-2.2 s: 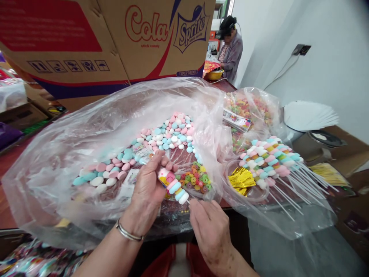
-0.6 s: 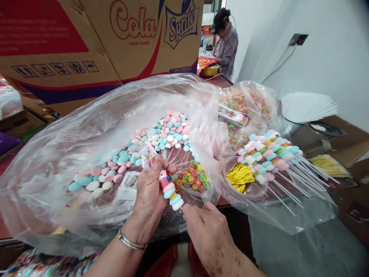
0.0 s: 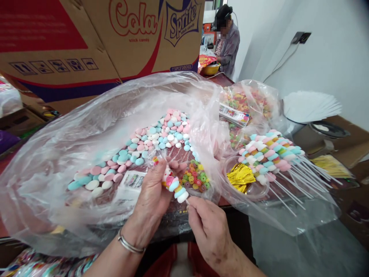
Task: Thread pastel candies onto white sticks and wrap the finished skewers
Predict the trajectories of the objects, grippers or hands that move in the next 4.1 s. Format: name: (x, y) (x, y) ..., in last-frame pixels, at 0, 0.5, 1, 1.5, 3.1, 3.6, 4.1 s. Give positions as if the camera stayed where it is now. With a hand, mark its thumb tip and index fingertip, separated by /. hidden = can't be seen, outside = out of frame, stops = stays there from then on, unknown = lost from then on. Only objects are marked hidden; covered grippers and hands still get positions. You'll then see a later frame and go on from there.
left hand: (166, 157)/(169, 160) (161, 154)/(162, 156) (168, 160)/(173, 161) (167, 155)/(168, 164) (164, 153)/(169, 157) unknown
right hand: (194, 207)/(185, 210) (191, 211)/(182, 217) (193, 206)/(184, 208) (186, 204)/(183, 215) (189, 204)/(188, 217) (194, 203)/(191, 212) (187, 197)/(188, 213)

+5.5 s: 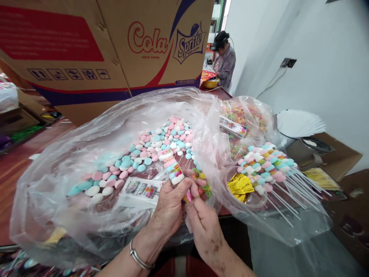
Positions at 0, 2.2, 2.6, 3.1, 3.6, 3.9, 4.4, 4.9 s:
pastel candy skewer: (174, 172) (175, 210) (178, 212) (191, 220) (184, 217) (177, 220) (181, 197) (184, 175)
printed clear candy wrapper: (174, 172) (175, 210) (178, 212) (191, 220) (184, 217) (177, 220) (181, 197) (184, 175)
gold twist tie: hidden hidden hidden (209, 192) (198, 191) (196, 191) (193, 191) (190, 190)
left hand: (194, 179)/(192, 176) (191, 196)/(185, 202) (195, 193)/(189, 202) (208, 197)/(201, 206) (202, 192)/(193, 199) (200, 212)/(200, 210) (186, 212)/(195, 214) (189, 197)/(190, 198)
right hand: (187, 202)/(177, 200) (244, 182)/(239, 182) (248, 180)/(244, 182) (205, 194)/(208, 204) (202, 199)/(199, 202) (201, 210)/(197, 208) (196, 205)/(189, 204) (194, 170)/(190, 174)

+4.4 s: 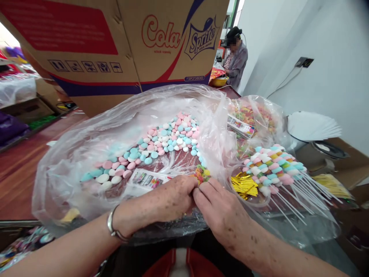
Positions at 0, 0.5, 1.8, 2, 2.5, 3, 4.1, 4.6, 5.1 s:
pastel candy skewer: (186, 190) (190, 169) (178, 190) (178, 183) (172, 204) (150, 177) hidden hidden hidden
printed clear candy wrapper: (186, 190) (190, 169) (178, 190) (178, 183) (172, 204) (150, 177) hidden hidden hidden
gold twist tie: (198, 185) (196, 184) (179, 179) (180, 180) (170, 187) (159, 195) hidden hidden hidden
printed clear candy wrapper: (149, 180) (149, 180) (149, 180) (149, 180) (149, 180) (149, 180) (149, 180) (168, 189) (168, 190)
left hand: (191, 204)/(198, 208) (194, 190)/(195, 192) (178, 179)/(176, 188) (175, 183)/(175, 187) (121, 165)/(159, 185) (158, 175)/(155, 173) unknown
right hand: (201, 199)/(193, 197) (200, 164)/(196, 169) (186, 178)/(184, 186) (187, 174)/(185, 183) (183, 179)/(180, 186) (166, 200)/(159, 209) (173, 220)/(171, 232) (176, 226)/(175, 237) (180, 212)/(178, 223)

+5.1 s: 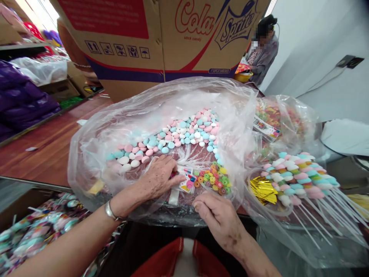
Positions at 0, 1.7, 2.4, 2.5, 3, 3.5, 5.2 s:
printed clear candy wrapper: (183, 180) (228, 193) (218, 180) (217, 178) (207, 177) (208, 187) (185, 161)
pastel candy skewer: hidden hidden (321, 172) (349, 165) (242, 179) (228, 189) (190, 182)
left hand: (181, 174)/(175, 175) (217, 191)/(214, 195) unknown
right hand: (197, 203)/(194, 213) (242, 188)/(237, 203) (356, 197)/(343, 198) (368, 199)/(354, 192) (287, 194)/(274, 184) (267, 194)/(258, 192) (205, 209)/(195, 209)

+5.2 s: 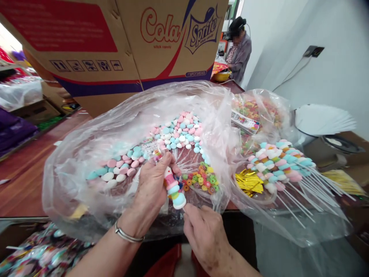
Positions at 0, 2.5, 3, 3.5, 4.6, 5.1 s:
printed clear candy wrapper: (164, 169) (169, 167) (176, 173) (172, 172) (170, 174) (171, 169)
pastel candy skewer: (174, 189) (178, 186) (179, 181) (177, 180) stops
left hand: (174, 152)/(173, 158) (180, 152)/(175, 160) (185, 155)/(181, 160) (170, 147)/(170, 148) (164, 153)/(165, 154) (168, 150)/(174, 153)
right hand: (193, 213)/(184, 215) (189, 205)/(187, 215) (193, 198)/(185, 200) (187, 197)/(186, 206) (202, 199)/(196, 203) (192, 200)/(188, 214)

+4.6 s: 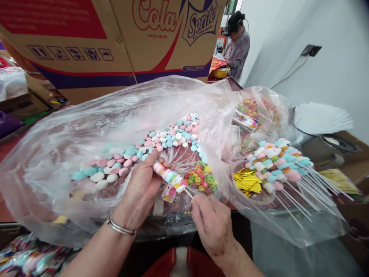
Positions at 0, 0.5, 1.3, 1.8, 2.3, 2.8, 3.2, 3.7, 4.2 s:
printed clear candy wrapper: (165, 174) (165, 170) (167, 170) (165, 171) (166, 170) (169, 169) (169, 171) (171, 169) hidden
left hand: (158, 151)/(159, 153) (162, 149)/(169, 152) (172, 152)/(171, 160) (158, 146)/(164, 149) (173, 152)/(172, 158) (173, 154)/(176, 159) (170, 152)/(172, 158) (183, 160)/(182, 169) unknown
right hand: (198, 202)/(192, 205) (188, 203)/(184, 217) (190, 201)/(184, 212) (190, 205)/(186, 214) (185, 205)/(182, 216) (192, 195)/(190, 207) (193, 195)/(192, 207) (190, 195)/(188, 206) (192, 198)/(188, 205)

